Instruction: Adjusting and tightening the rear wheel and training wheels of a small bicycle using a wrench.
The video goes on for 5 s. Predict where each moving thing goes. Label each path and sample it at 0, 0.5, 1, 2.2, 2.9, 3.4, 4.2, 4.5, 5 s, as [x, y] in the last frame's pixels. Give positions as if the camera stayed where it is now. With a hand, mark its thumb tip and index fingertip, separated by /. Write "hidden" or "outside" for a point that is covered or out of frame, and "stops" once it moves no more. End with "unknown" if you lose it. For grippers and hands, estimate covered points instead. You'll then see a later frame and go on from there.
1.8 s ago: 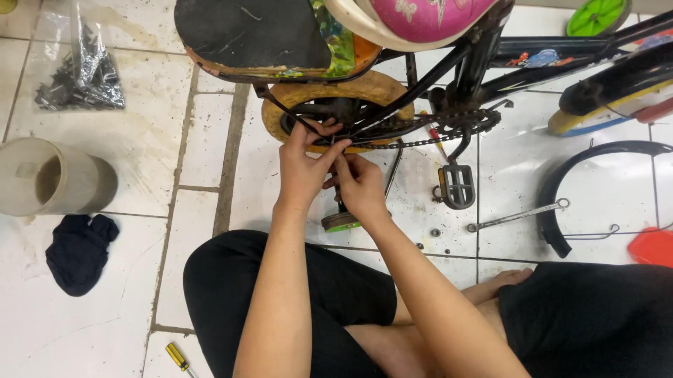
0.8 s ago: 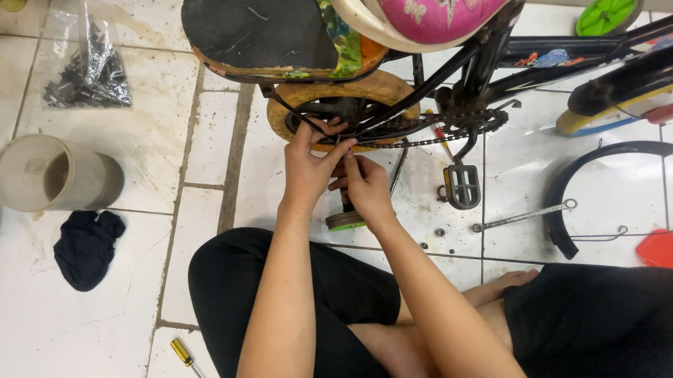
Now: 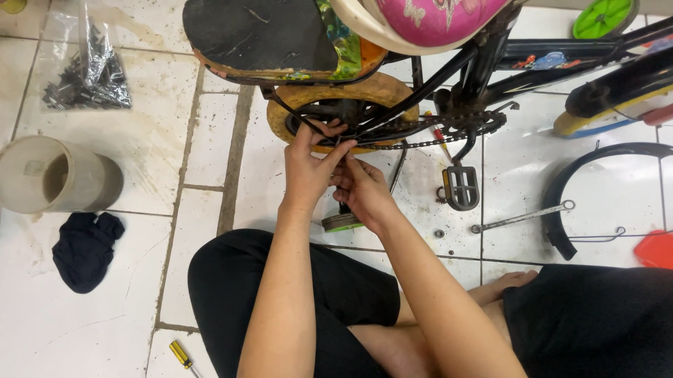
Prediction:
right hand: [349, 154]/[334, 161] [348, 151]/[330, 165] [346, 155]/[342, 166] [349, 156]/[335, 161] [341, 163]/[344, 166] [338, 164]/[341, 167] [349, 153]/[340, 159] [343, 158]/[340, 161] [342, 157]/[335, 165]

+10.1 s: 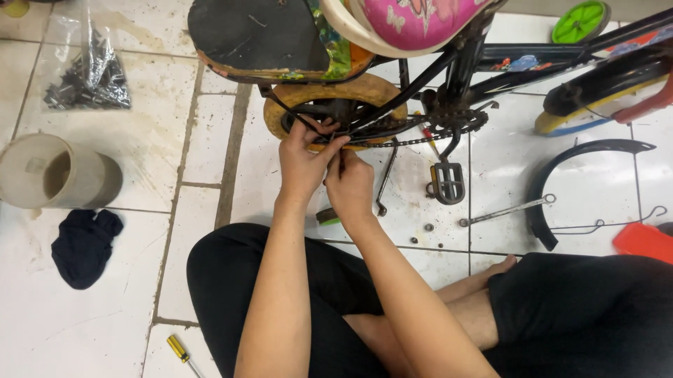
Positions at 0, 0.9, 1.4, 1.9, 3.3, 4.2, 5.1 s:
silver ring wrench: [507, 210] [508, 218] [409, 211] [385, 185] [416, 209] [388, 175] [390, 176]
right hand: [338, 154]/[331, 166] [513, 226]/[499, 217] [392, 213]/[393, 218] [372, 177]/[373, 191] [397, 204]/[402, 199] [372, 170]/[368, 168] [369, 173]/[368, 171]

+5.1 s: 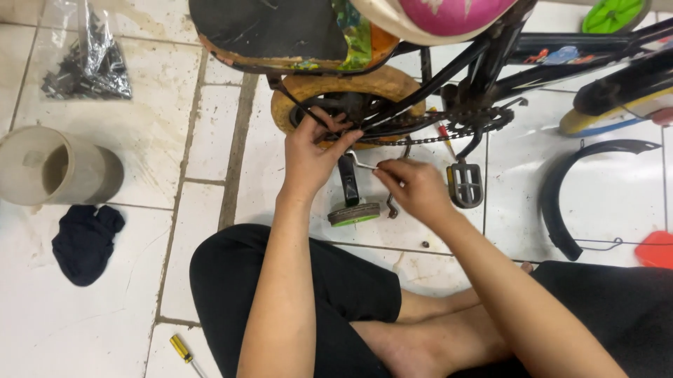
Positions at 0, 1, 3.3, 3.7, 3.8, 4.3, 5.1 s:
silver ring wrench: [403, 176] [436, 275] stops
dark offset ring wrench: [402, 163] [401, 182] [402, 244] stops
large offset ring wrench: hidden hidden hidden hidden [648, 278] [401, 194] [401, 169]
right hand: [378, 172]/[378, 169] [396, 193]/[392, 188] unknown

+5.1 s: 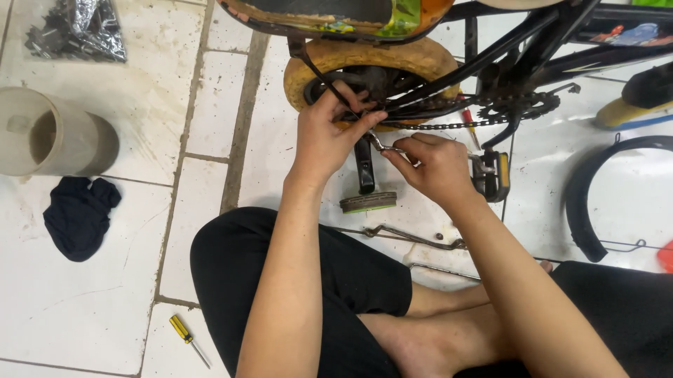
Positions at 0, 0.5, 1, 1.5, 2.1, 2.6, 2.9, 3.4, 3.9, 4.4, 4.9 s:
large offset ring wrench: [423, 159] [425, 162] [416, 178] [421, 166] [405, 169] [425, 169] [423, 168] [419, 197] [542, 257] [537, 269] [526, 269]
right hand: [387, 151]/[396, 151] [385, 154]/[396, 157] [379, 168]/[387, 177] [384, 154]/[393, 161] [378, 157]/[383, 173] [394, 159]/[399, 164] [387, 152]/[391, 155] [399, 188]/[398, 198] [507, 261]/[506, 257] [510, 251]/[502, 244] [648, 64]/[622, 56]

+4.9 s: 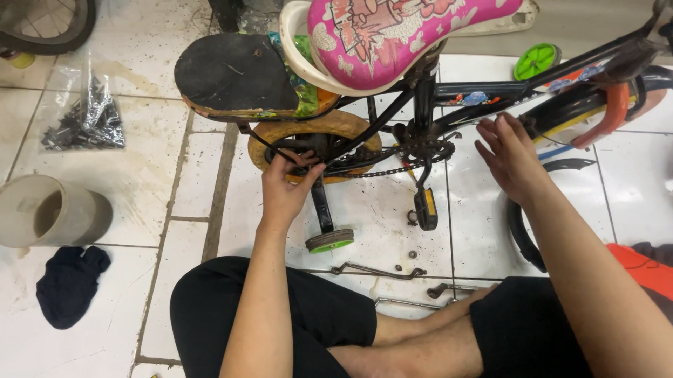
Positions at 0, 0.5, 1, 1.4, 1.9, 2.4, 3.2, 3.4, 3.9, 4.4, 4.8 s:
small black children's bicycle: [423, 118] [423, 116] [428, 122] [424, 127] [413, 144] [406, 148] [403, 142] [403, 147] stops
large offset ring wrench: [465, 289] [465, 289] [465, 289] [465, 289] [465, 289] [465, 289] [465, 289] [465, 289] [470, 292] [450, 302] [384, 256]
left hand: [321, 170]/[302, 168] [323, 171]/[301, 169] [324, 172]/[303, 170] [319, 173]/[300, 170] [319, 175]/[300, 175] [317, 177]/[304, 173] [319, 184]/[304, 178] [318, 186]/[302, 179] [317, 184]/[300, 183] [317, 180]/[303, 180] [321, 178]/[305, 180]
right hand: [504, 120]/[499, 114] [539, 68]/[515, 67] [544, 65]/[516, 56] [528, 67]/[499, 81] [499, 95]/[474, 109] [485, 104]/[465, 123] [488, 106]/[462, 126] [476, 129]/[468, 144] [469, 297]/[470, 285] [462, 317]/[451, 303] [401, 250]/[380, 267]

